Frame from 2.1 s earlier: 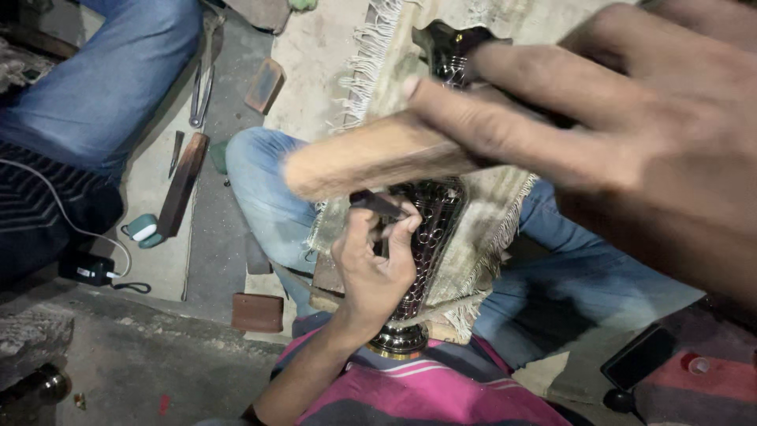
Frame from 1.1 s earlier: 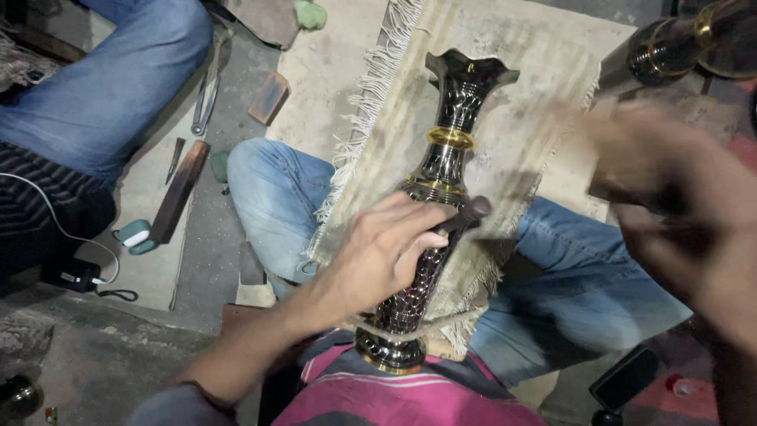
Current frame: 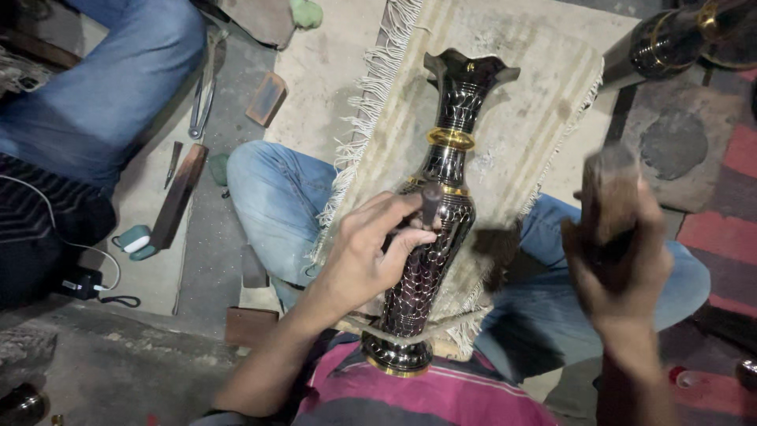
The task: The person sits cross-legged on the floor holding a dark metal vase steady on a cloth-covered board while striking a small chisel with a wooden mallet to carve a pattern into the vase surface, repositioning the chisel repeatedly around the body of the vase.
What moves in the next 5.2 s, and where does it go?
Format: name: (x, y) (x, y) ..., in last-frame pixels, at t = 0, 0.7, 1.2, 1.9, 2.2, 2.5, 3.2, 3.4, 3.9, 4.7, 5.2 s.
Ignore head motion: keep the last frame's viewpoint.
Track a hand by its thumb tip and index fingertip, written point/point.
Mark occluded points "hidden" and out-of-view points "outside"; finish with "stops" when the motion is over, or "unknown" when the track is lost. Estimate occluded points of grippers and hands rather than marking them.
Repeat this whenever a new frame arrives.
wooden mallet stick: (613, 207) (535, 175) (482, 153) (517, 166) (480, 184) (489, 186) (702, 187) (705, 239) (553, 281) (494, 185) (461, 182)
small dark metal chisel: (431, 206) (427, 220) (392, 213) (387, 236) (378, 247) (393, 239) (462, 230) (482, 253) (466, 291) (398, 218) (394, 233)
left hand: (427, 233)/(425, 197) (418, 233)/(422, 209) (398, 237)/(399, 226) (403, 236)/(389, 227) (400, 243)/(381, 222) (408, 237)/(404, 226) (442, 248)/(451, 224) (445, 261)/(467, 240) (417, 261)/(460, 267) (410, 237)/(407, 219) (406, 243)/(401, 236)
right hand: (571, 228)/(640, 186) (577, 173)/(579, 98) (540, 189)/(491, 146) (470, 183)/(387, 141) (452, 214)/(401, 164) (501, 203)/(421, 137) (614, 203)/(635, 179) (614, 219)/(667, 200) (571, 274)/(597, 257) (562, 217)/(505, 146) (500, 202)/(431, 126)

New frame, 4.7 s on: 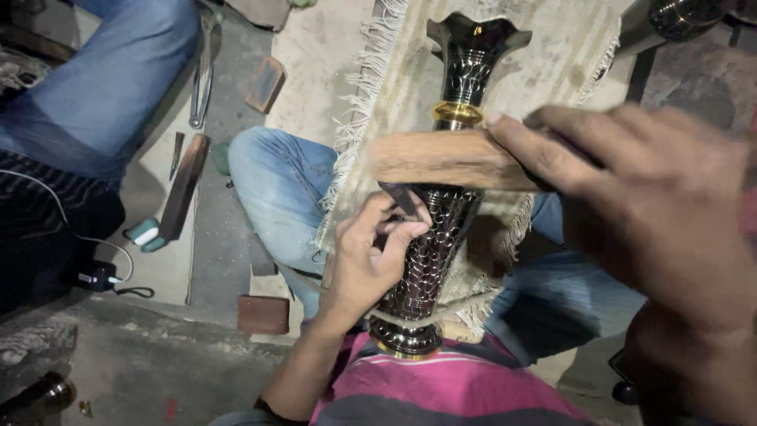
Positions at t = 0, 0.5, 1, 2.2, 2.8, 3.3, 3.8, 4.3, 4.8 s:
wooden mallet stick: (503, 160) (466, 154) (470, 160) (438, 163) (680, 112) (711, 113) (658, 171) (696, 273) (579, 230)
small dark metal chisel: (403, 199) (400, 215) (386, 229) hidden (438, 210) (450, 215) (481, 226) (509, 273) (367, 126)
left hand: (416, 219)/(413, 200) (413, 224)/(407, 217) (408, 230)/(394, 220) (416, 231)/(409, 225) (438, 230)/(434, 215) (438, 237)/(445, 214) (445, 246)/(459, 219) (432, 258)/(496, 252) (402, 161)/(401, 140)
right hand: (575, 191)/(513, 115) (509, 175)/(432, 94) (516, 190)/(456, 141) (566, 211)/(466, 145) (647, 144)/(590, 93) (623, 178)/(695, 89) (618, 206)/(640, 165) (606, 245)/(672, 232) (532, 240)/(564, 209)

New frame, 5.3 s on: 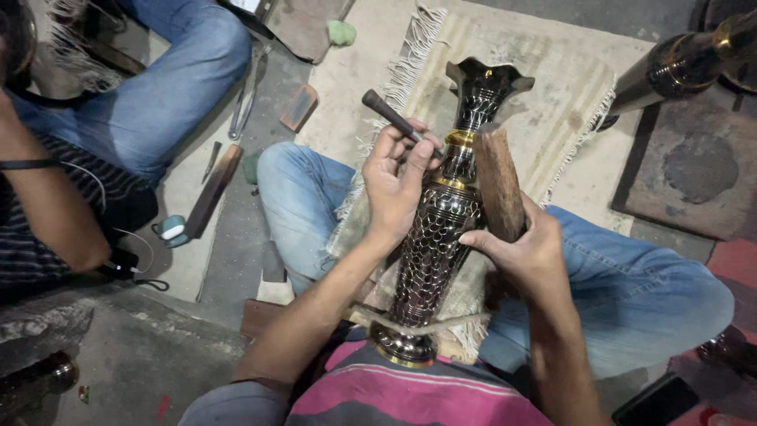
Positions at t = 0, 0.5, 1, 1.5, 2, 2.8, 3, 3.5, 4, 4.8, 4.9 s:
wooden mallet stick: (500, 183) (511, 189) (649, 279) (658, 299) (695, 331) (701, 341) (683, 321) (644, 322) (676, 374) (665, 367) (631, 340)
small dark metal chisel: (399, 122) (394, 129) (486, 250) (499, 264) (496, 272) (482, 216) (496, 237) (516, 295) (519, 307) (510, 308) (514, 301)
left hand: (427, 145)/(423, 130) (425, 148)/(421, 131) (443, 259)/(479, 232) (442, 259)/(492, 250) (436, 257)/(492, 255) (451, 244)/(479, 217) (452, 256)/(491, 227) (478, 267)/(521, 276) (476, 276)/(516, 287) (479, 273)/(518, 282) (464, 260)/(512, 273)
right hand: (461, 235)/(483, 191) (475, 234)/(508, 196) (547, 269)/(574, 249) (590, 298)/(625, 278) (629, 281)/(680, 259) (617, 288)/(669, 276) (597, 296)/(636, 281) (572, 312)/(597, 292) (600, 312)/(657, 314) (600, 308)/(649, 317) (599, 302)/(636, 302)

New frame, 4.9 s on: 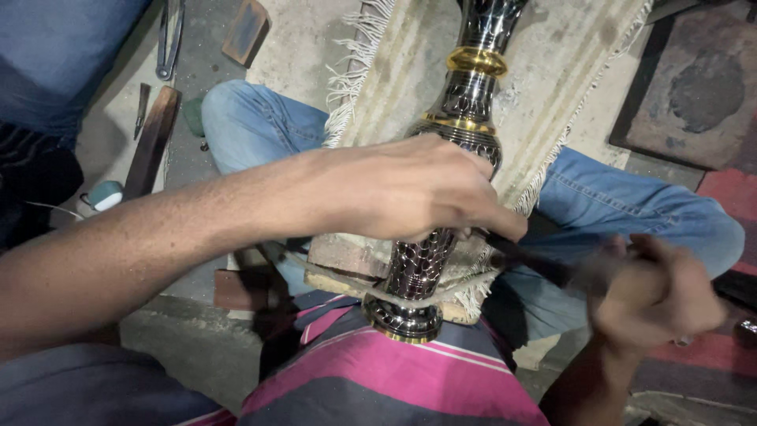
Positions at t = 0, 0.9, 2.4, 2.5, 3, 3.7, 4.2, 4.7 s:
wooden mallet stick: (639, 284) (587, 157) (711, 171) (596, 193) (618, 223) (612, 258) (637, 270) (640, 237)
small dark metal chisel: (529, 259) (404, 191) (492, 208) (491, 213) (499, 207) (527, 239) (521, 248) (526, 229)
left hand: (470, 216)/(525, 227) (430, 207)/(416, 199) (452, 224)/(476, 196) (453, 225)/(479, 204) (457, 215)/(489, 187) (463, 216)/(532, 216) (464, 221)/(524, 223) (463, 213)/(514, 204)
right hand: (604, 246)/(648, 246) (596, 199)/(611, 148) (601, 175)/(641, 159) (592, 181)/(618, 166) (565, 230)/(591, 224) (564, 242)/(601, 239) (561, 237)/(608, 229) (582, 227)/(614, 209)

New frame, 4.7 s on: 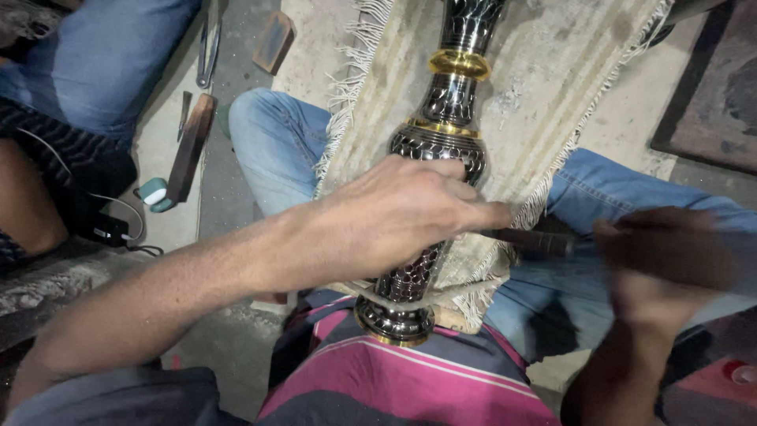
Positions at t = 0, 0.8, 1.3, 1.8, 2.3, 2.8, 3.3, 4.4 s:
wooden mallet stick: (674, 254) (690, 243) (698, 192) (534, 149) (410, 167) (554, 154) (705, 147) (634, 262)
small dark metal chisel: (524, 239) (509, 231) (483, 214) (395, 210) (415, 206) (436, 202) (459, 198) (525, 222)
left hand: (457, 219)/(514, 212) (430, 224)/(505, 205) (433, 222)/(466, 199) (418, 220)/(411, 208) (415, 221)/(403, 212) (433, 223)/(445, 187) (434, 225)/(449, 191) (452, 208)/(519, 203)
right hand: (608, 240)/(644, 221) (610, 214)/(660, 206) (630, 216)/(673, 165) (581, 193)/(588, 119) (534, 214)/(507, 111) (570, 159)/(585, 94) (619, 182)/(664, 152) (563, 239)/(600, 230)

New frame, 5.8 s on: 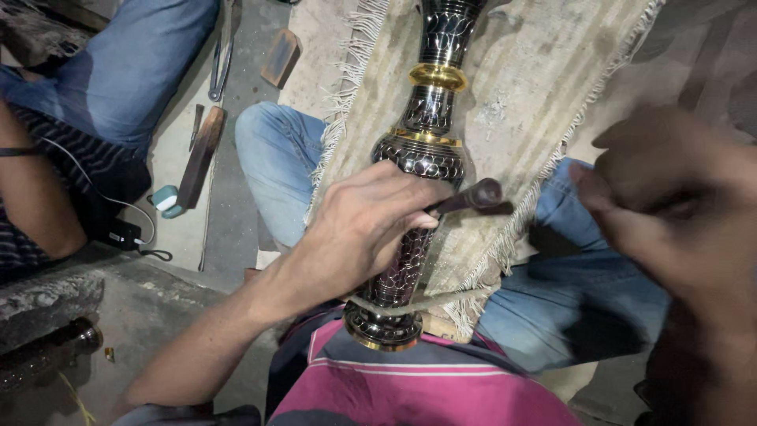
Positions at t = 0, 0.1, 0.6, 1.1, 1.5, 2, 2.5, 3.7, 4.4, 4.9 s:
wooden mallet stick: (668, 148) (583, 141) (511, 151) (492, 149) (401, 174) (612, 106) (553, 172) (632, 173) (708, 242) (657, 216)
small dark metal chisel: (465, 199) (455, 197) (400, 212) (375, 206) (374, 242) (419, 192) hidden (407, 117) (518, 224) (500, 222)
left hand: (430, 221)/(442, 187) (425, 222)/(438, 188) (411, 222)/(405, 205) (401, 217)/(392, 207) (396, 230)/(390, 214) (419, 220)/(416, 199) (413, 219)/(422, 200) (413, 181)/(420, 126) (451, 211)/(516, 200) (439, 223)/(477, 196)
right hand: (586, 201)/(605, 146) (602, 206)/(599, 141) (579, 184)/(589, 122) (567, 194)/(581, 95) (523, 196)/(550, 112) (591, 167)/(617, 127) (598, 193)/(619, 111) (521, 190)/(563, 144) (639, 248)/(723, 226) (640, 233)/(728, 191)

